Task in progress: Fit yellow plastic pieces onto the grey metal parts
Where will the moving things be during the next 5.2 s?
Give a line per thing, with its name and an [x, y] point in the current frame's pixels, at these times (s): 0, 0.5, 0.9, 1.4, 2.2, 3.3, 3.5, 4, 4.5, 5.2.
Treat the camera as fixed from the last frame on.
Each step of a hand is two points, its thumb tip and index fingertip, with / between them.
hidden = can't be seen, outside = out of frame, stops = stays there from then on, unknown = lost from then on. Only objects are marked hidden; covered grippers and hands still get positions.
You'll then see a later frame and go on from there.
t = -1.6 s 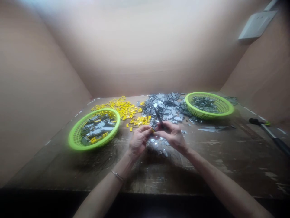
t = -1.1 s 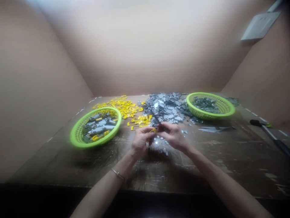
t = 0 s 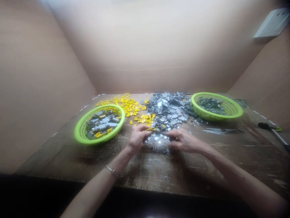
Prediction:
dark-handled pliers: [168, 135] [165, 139] [165, 141] [184, 123] [192, 121] [195, 122] stops
grey metal part with yellow plastic piece: [149, 131] [149, 135] [152, 138] [115, 110] hidden hidden hidden hidden hidden hidden
flat grey metal part: hidden hidden hidden hidden hidden [170, 131] [167, 133] [160, 132] [160, 132] [160, 127]
left hand: [152, 132]/[152, 132] [155, 137]/[154, 139] [155, 140]/[152, 142] [121, 110]/[118, 111] [169, 119]/[169, 122] [170, 136]/[170, 136] [169, 137]/[169, 130] [165, 125]/[161, 125] [165, 129]/[162, 125] [164, 130]/[161, 125]
right hand: [170, 144]/[166, 142] [168, 145]/[168, 146] [168, 149]/[166, 149] [181, 125]/[181, 128] [191, 119]/[195, 120] unknown

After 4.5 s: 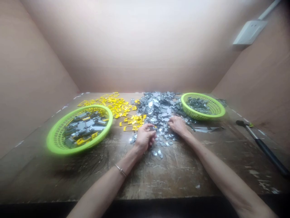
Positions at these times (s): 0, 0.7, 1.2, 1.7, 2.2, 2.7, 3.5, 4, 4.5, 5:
flat grey metal part: [152, 134] [152, 129] [151, 129] [156, 131] [155, 132] [152, 134] [152, 133] [155, 131] [152, 132] [151, 126]
left hand: [157, 131]/[154, 127] [156, 132]/[153, 127] [154, 130]/[150, 125] [159, 135]/[158, 131] [158, 135]/[158, 131] [154, 129]/[155, 131] [154, 127]/[156, 128] [158, 130]/[159, 132] [155, 130]/[155, 129] [155, 128]/[152, 121]
right hand: [170, 122]/[170, 123] [162, 133]/[156, 128] [160, 134]/[156, 136] [162, 131]/[160, 131] [161, 133]/[158, 135] [157, 134]/[157, 133] [158, 132]/[158, 131] [161, 131]/[156, 131] [158, 134]/[153, 129] [160, 130]/[155, 128]

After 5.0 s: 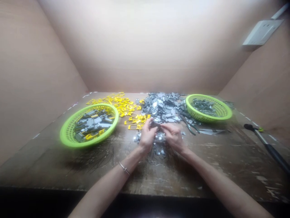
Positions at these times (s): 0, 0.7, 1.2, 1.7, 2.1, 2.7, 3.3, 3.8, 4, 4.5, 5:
flat grey metal part: [155, 125] [161, 129] [161, 130] [148, 128] [142, 127] [154, 132] [156, 131] [149, 130] [150, 132] [153, 135] [153, 135]
left hand: [159, 127]/[156, 120] [163, 133]/[164, 134] [164, 132]/[165, 128] [152, 123]/[151, 121] [145, 119]/[142, 119] [159, 132]/[157, 127] [160, 131]/[157, 127] [152, 124]/[150, 122] [155, 127]/[152, 124] [157, 131]/[154, 126] [157, 130]/[154, 126]
right hand: [163, 129]/[159, 128] [164, 126]/[166, 129] [160, 129]/[164, 131] [170, 120]/[170, 121] [170, 127]/[168, 127] [169, 130]/[167, 130] [163, 131]/[158, 123] [173, 128]/[171, 127] [168, 132]/[167, 131] stops

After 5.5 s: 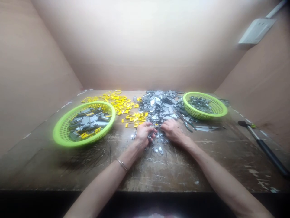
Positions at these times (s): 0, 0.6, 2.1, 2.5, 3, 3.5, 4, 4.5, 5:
left hand: [155, 128]/[152, 124] [155, 128]/[152, 123] [157, 125]/[156, 128] [154, 127]/[152, 129] [154, 126]/[152, 127] [153, 123]/[152, 127] [157, 124]/[158, 126] [155, 124]/[155, 127] [155, 122]/[155, 128]
right hand: [163, 129]/[163, 131] [160, 131]/[157, 131] [160, 131]/[159, 132] [158, 132]/[157, 132] [157, 131]/[157, 129] [155, 138]/[151, 136] [160, 128]/[159, 126] [160, 129]/[156, 129] [161, 131]/[157, 131]

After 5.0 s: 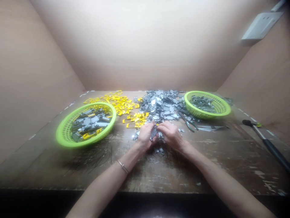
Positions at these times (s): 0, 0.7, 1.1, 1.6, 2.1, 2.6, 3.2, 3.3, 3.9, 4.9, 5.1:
flat grey metal part: [154, 132] [154, 132] [153, 131] [154, 132] [155, 133] [152, 126] [143, 119] [142, 119] [142, 125] [147, 124] [147, 123]
left hand: [155, 122]/[156, 128] [156, 126]/[155, 128] [153, 127]/[151, 130] [151, 120]/[153, 125] [151, 121]/[158, 127] [151, 121]/[153, 119] [141, 115]/[140, 113] [140, 114]/[139, 112] [144, 117]/[144, 116] [148, 120]/[147, 118] [148, 121]/[147, 119]
right hand: [161, 131]/[157, 131] [160, 130]/[156, 132] [157, 133]/[155, 132] [159, 129]/[157, 127] [161, 127]/[158, 127] [180, 114]/[179, 114] [177, 118]/[175, 118] [175, 119]/[174, 119] [159, 128]/[158, 128] [168, 121]/[165, 121] [167, 121]/[164, 121]

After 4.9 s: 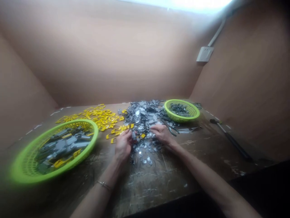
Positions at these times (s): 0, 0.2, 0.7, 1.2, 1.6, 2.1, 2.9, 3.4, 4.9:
flat grey metal part: [133, 136] [133, 135] [130, 134] [131, 136] [135, 138] [141, 136] stops
small shiny metal piece: hidden hidden hidden hidden [150, 129] [141, 129] stops
left hand: [133, 132]/[132, 130] [133, 133]/[132, 131] [129, 131]/[129, 129] [130, 130]/[130, 131] [135, 132]/[135, 132] [139, 134]/[138, 131] stops
right hand: [152, 130]/[149, 130] [152, 130]/[149, 131] [181, 99]/[185, 94] [144, 131]/[145, 132] [150, 124]/[150, 125] [146, 133]/[143, 130] [146, 137]/[142, 134] [144, 138]/[140, 138] [145, 139]/[139, 139]

